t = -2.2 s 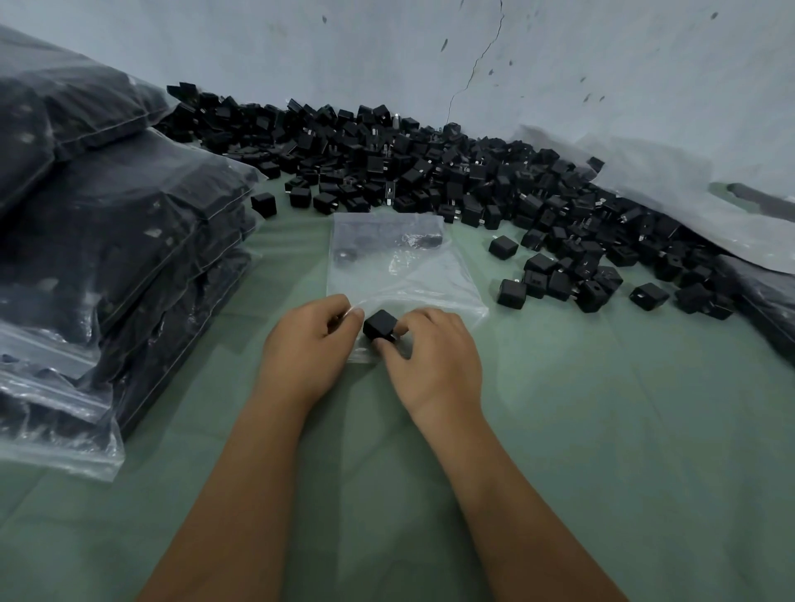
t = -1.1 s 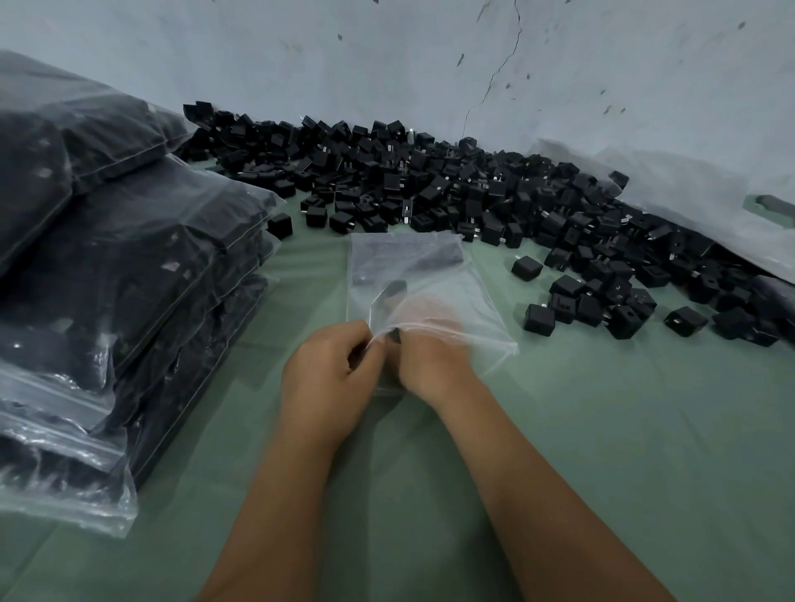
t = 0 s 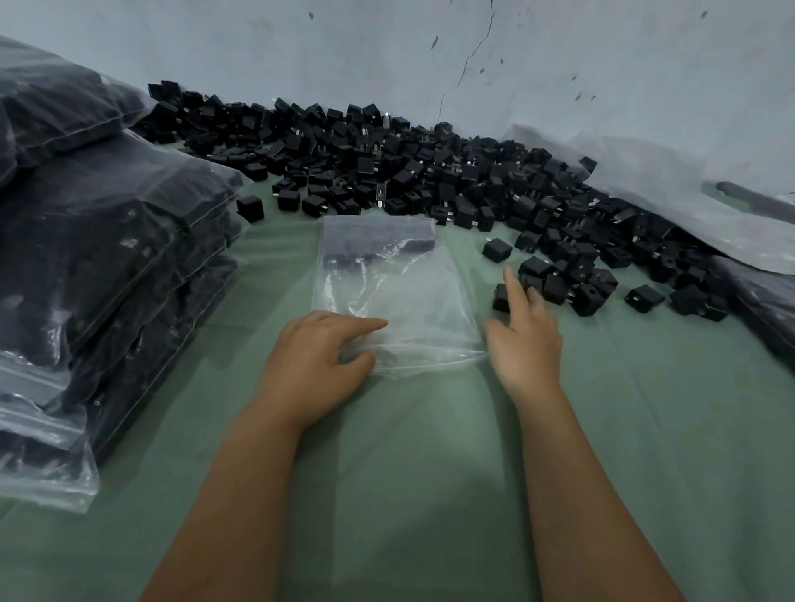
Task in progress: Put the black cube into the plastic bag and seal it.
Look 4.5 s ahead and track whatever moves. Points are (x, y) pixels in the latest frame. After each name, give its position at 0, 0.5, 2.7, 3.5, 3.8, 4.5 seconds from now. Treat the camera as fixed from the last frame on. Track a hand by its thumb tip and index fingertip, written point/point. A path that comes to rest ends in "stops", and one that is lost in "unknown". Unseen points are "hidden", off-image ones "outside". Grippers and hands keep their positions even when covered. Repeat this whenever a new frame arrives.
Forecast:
black cube charger: (503, 298) (482, 306) hidden hidden hidden hidden
black cube charger: (555, 289) (555, 289) (555, 289) (533, 303) (522, 303) (522, 306)
left hand: (368, 350)/(384, 318) (368, 349)/(383, 325) (355, 310)/(371, 291) (365, 334)/(374, 335) (368, 333)/(380, 331) (364, 335)/(383, 328)
right hand: (498, 318)/(507, 268) (491, 318)/(485, 276) (373, 316)/(365, 329) (521, 311)/(523, 289) (525, 307)/(539, 296) (505, 307)/(534, 292)

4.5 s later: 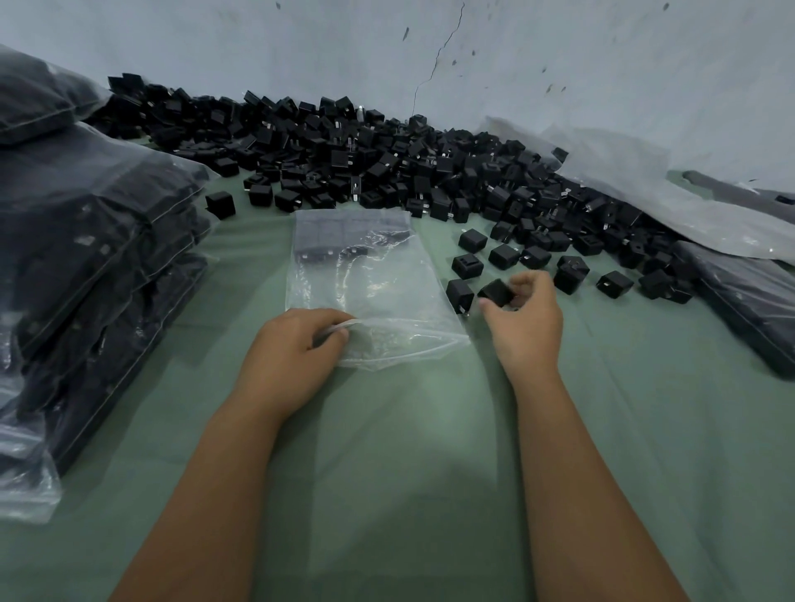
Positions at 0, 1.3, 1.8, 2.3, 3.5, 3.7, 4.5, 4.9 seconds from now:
black cube charger: (496, 294) (366, 327) hidden hidden hidden hidden hidden hidden
black cube charger: (460, 295) (460, 295) (460, 295) (460, 295) (370, 331) (367, 343) (349, 333) (355, 321)
left hand: (339, 329)/(359, 321) (329, 303)/(344, 283) (343, 315)/(355, 293) (338, 315)/(354, 300) (330, 303)/(343, 314) (330, 299)/(349, 306) (327, 299)/(344, 300) (329, 301)/(345, 299)
right hand: (480, 296)/(507, 280) (382, 346)/(376, 345) (362, 319)/(361, 326) (349, 324)/(347, 331) (370, 344)/(376, 325) (366, 344)/(366, 341) (361, 355)/(351, 345) (365, 346)/(359, 338)

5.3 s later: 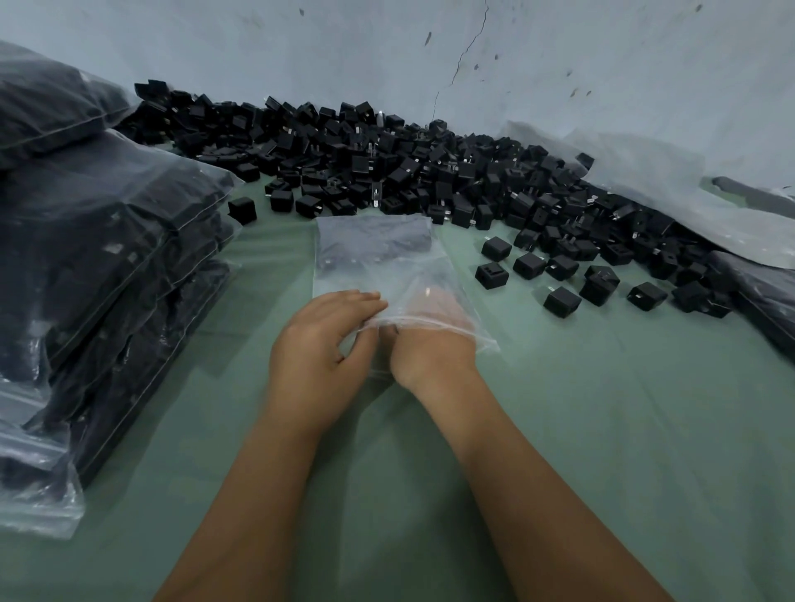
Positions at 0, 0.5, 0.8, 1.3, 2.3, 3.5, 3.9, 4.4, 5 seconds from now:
black cube charger: (562, 302) (562, 302) (562, 302) (524, 306) (386, 336) hidden (330, 279) stops
black cube charger: (492, 276) (492, 276) (492, 276) (492, 276) (492, 276) (492, 276) (492, 276) (488, 274) (419, 305)
left hand: (370, 320)/(382, 300) (365, 318)/(379, 303) (368, 333)/(379, 335) (376, 351)/(380, 328) (361, 319)/(368, 315) (371, 344)/(366, 339) (355, 334)/(346, 338) (365, 353)/(359, 355) (353, 325)/(361, 319)

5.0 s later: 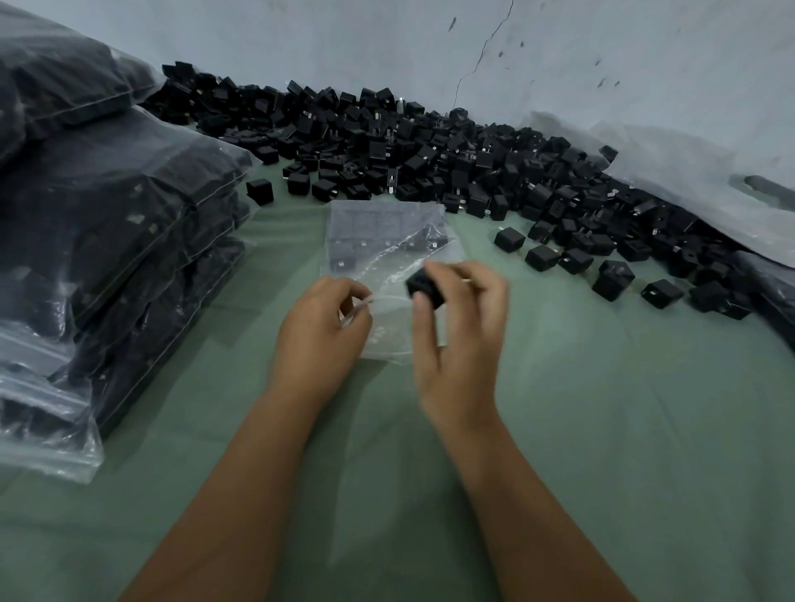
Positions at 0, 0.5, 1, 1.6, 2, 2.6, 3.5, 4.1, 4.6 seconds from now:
black cube charger: (425, 288) (385, 320) (390, 303) hidden hidden hidden (367, 260) (367, 260) hidden
black cube charger: hidden hidden hidden hidden hidden hidden (540, 272) (493, 289) (399, 323)
left hand: (361, 307)/(369, 301) (357, 291)/(360, 284) (365, 298)/(369, 300) (365, 304)/(369, 302) (363, 304)/(368, 302) (367, 310)/(365, 311) (369, 322)/(367, 330) (368, 310)/(372, 315) (361, 288)/(365, 283)
right hand: (424, 290)/(430, 262) (409, 322)/(400, 312) (370, 320)/(363, 305) (360, 317)/(364, 324) (362, 321)/(362, 328) (369, 327)/(368, 334) (526, 282)/(535, 237) (480, 303)/(498, 267) (406, 346)/(393, 337)

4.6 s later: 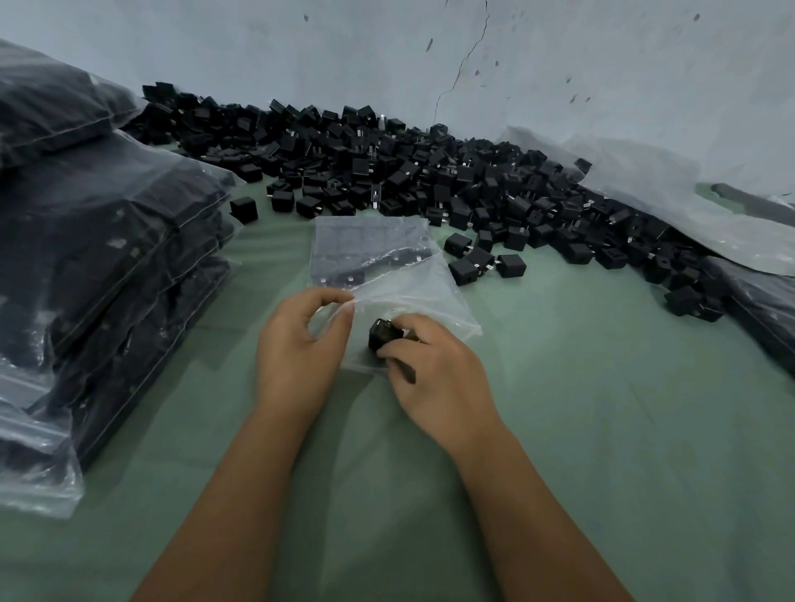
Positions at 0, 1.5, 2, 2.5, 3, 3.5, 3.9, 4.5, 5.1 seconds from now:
black cube charger: (386, 338) hidden (374, 274) (374, 274) (374, 274) hidden hidden hidden hidden
black cube charger: (463, 271) (463, 271) (463, 271) (459, 274) (486, 292) (388, 330) (415, 298) hidden hidden
left hand: (347, 304)/(352, 300) (352, 320)/(354, 321) (352, 326)/(347, 338) (355, 331)/(356, 341) (349, 320)/(352, 327) (354, 317)/(359, 317) (363, 324)/(368, 325) (363, 328)/(371, 328) (362, 332)/(371, 331)
right hand: (394, 361)/(380, 352) (360, 338)/(363, 353) (394, 314)/(403, 336) (459, 283)/(456, 250) (484, 303)/(495, 284) (388, 348)/(392, 323) (394, 333)/(401, 335) (359, 312)/(377, 310) (372, 333)/(377, 360)

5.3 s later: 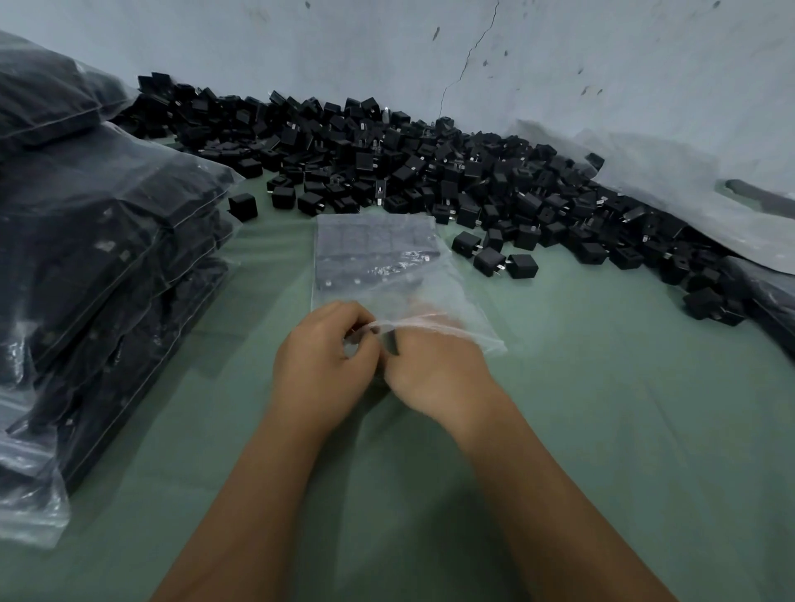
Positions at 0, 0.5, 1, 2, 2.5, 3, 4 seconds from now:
black cube charger: (522, 266) (517, 264) (521, 285) (422, 312) (421, 306) (438, 285) (431, 275)
left hand: (366, 334)/(370, 336) (368, 346)/(370, 353) (387, 343)/(388, 348) (380, 329)/(387, 336) (384, 332)/(390, 336) (387, 330)/(394, 335) (386, 340)/(387, 356)
right hand: (376, 341)/(386, 357) (510, 273)/(519, 234) (516, 279)/(524, 267) (408, 355)/(413, 344) (422, 359)/(413, 331) (423, 331)/(423, 351) (482, 257)/(466, 255)

